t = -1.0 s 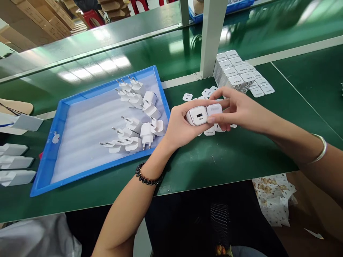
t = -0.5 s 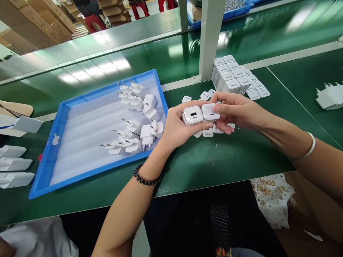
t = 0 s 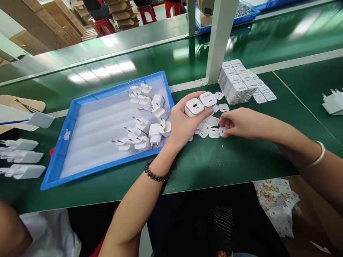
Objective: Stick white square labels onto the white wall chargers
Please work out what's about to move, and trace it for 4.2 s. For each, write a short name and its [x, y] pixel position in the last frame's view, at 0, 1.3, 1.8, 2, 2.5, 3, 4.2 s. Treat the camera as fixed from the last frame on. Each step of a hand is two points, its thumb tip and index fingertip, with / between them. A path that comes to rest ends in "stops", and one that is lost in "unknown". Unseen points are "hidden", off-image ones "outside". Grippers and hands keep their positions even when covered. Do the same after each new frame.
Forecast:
pair of white wall chargers: [200, 104] [209, 118] [209, 119] [209, 120] [211, 120] [213, 120] [214, 121]
white square label: [222, 131] [215, 117] [214, 119] stops
left hand: [215, 112]/[208, 96] [223, 121]/[224, 111] [221, 122]/[223, 114] [220, 122]/[223, 115] [218, 122]/[223, 111] [218, 123]/[224, 112] [230, 136]/[230, 117]
right hand: [225, 133]/[224, 129] [217, 119]/[213, 117] [215, 120]/[212, 116] [214, 121]/[211, 117] [213, 122]/[214, 113] [211, 121]/[217, 110] [206, 119]/[203, 112]

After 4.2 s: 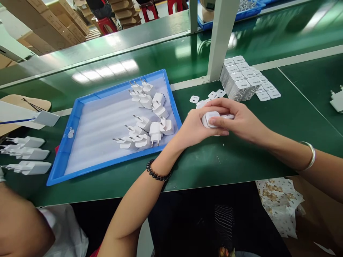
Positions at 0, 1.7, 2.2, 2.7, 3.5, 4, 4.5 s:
pair of white wall chargers: hidden hidden hidden hidden [300, 97] [310, 91] [177, 94]
left hand: [231, 134]/[231, 116] [145, 93]/[137, 92] [209, 120]/[213, 115] [215, 128]/[223, 125] [218, 133]/[226, 127] [235, 131]/[239, 108] [194, 97]/[185, 88]

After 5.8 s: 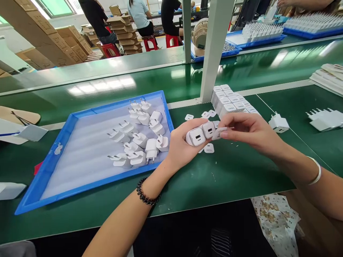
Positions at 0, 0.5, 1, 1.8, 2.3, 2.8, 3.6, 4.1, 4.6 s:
pair of white wall chargers: [202, 133] [205, 137] [206, 139] [207, 139] [207, 139] [206, 140] [207, 139] [206, 140] [207, 136]
white square label: [221, 131] [216, 135] [216, 136] [215, 136] [215, 137] [214, 137] [215, 138] [214, 138] [216, 136]
left hand: [214, 138]/[209, 124] [217, 142]/[215, 128] [218, 146]/[217, 130] [219, 147]/[217, 131] [221, 149]/[216, 131] [221, 150]/[217, 133] [224, 156]/[217, 134] [224, 156]/[217, 134] [223, 153]/[218, 130]
right hand: [217, 133]/[220, 133] [213, 136]/[217, 138] [213, 138]/[220, 138] [210, 142]/[226, 131] [209, 141]/[227, 131] [208, 141]/[225, 132] [213, 145]/[217, 131] [210, 144]/[217, 131] [215, 134]/[218, 129]

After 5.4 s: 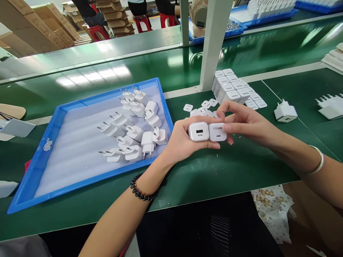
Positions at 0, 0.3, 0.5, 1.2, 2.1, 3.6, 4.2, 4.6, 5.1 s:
pair of white wall chargers: [208, 132] [212, 138] [194, 116] [200, 125] [206, 131] [207, 134] stops
white square label: [218, 132] [223, 138] [203, 114] [210, 123] [215, 128] hidden hidden hidden hidden
white square label: hidden hidden [210, 140] [224, 153] [216, 139] [209, 136] stops
left hand: [225, 151]/[220, 124] [231, 153]/[227, 130] [214, 130]/[205, 110] [219, 138]/[212, 116] [220, 137]/[218, 123] [217, 136]/[220, 125] [217, 135]/[221, 126] [218, 135]/[222, 126] [222, 139]/[222, 127]
right hand: [218, 128]/[222, 123] [215, 115]/[224, 126] [210, 127]/[215, 129] [218, 161]/[230, 161] [218, 139]/[225, 139] [208, 142]/[220, 142] [207, 139]/[221, 142] [210, 137]/[224, 142] [211, 136]/[225, 143]

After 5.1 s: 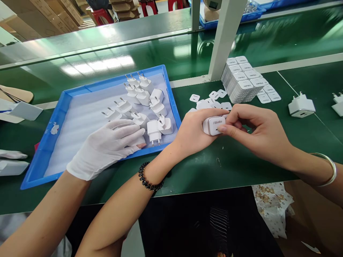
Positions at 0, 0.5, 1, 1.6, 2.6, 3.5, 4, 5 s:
pair of white wall chargers: [215, 125] [216, 125] [215, 125] [218, 126] [221, 131] hidden hidden hidden
white wall charger: [302, 106] [302, 106] [302, 106] [302, 106] [302, 106] [302, 106] [307, 97] hidden
left hand: [229, 130]/[230, 117] [231, 131]/[233, 118] [231, 132]/[233, 119] [233, 132]/[236, 120] [237, 143]/[233, 131] unknown
right hand: [218, 125]/[234, 133] [220, 126]/[235, 134] [219, 126]/[233, 135] [216, 127]/[231, 122] [214, 125]/[202, 119] [334, 97]/[328, 97] [290, 99]/[293, 95] [304, 104]/[316, 100]

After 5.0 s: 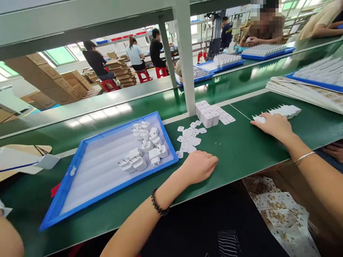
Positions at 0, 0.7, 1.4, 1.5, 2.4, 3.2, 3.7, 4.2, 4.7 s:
pair of white wall chargers: [260, 120] [193, 135] [181, 129] [182, 131] [187, 134] [190, 136] [191, 137] stops
white square label: hidden hidden [202, 130] [201, 128] [195, 126] [194, 131] stops
left hand: [214, 164]/[213, 166] [191, 140]/[195, 130] [191, 132]/[187, 126] [194, 135]/[186, 123] [192, 135]/[188, 126] [191, 135]/[192, 127] [193, 135]/[193, 128] [193, 136]/[194, 128] [196, 137]/[195, 129]
right hand: [252, 121]/[260, 117] [193, 133]/[186, 123] [201, 134]/[201, 130] [200, 131]/[200, 127] [195, 129]/[201, 129] [192, 134]/[201, 134] [193, 133]/[204, 135] stops

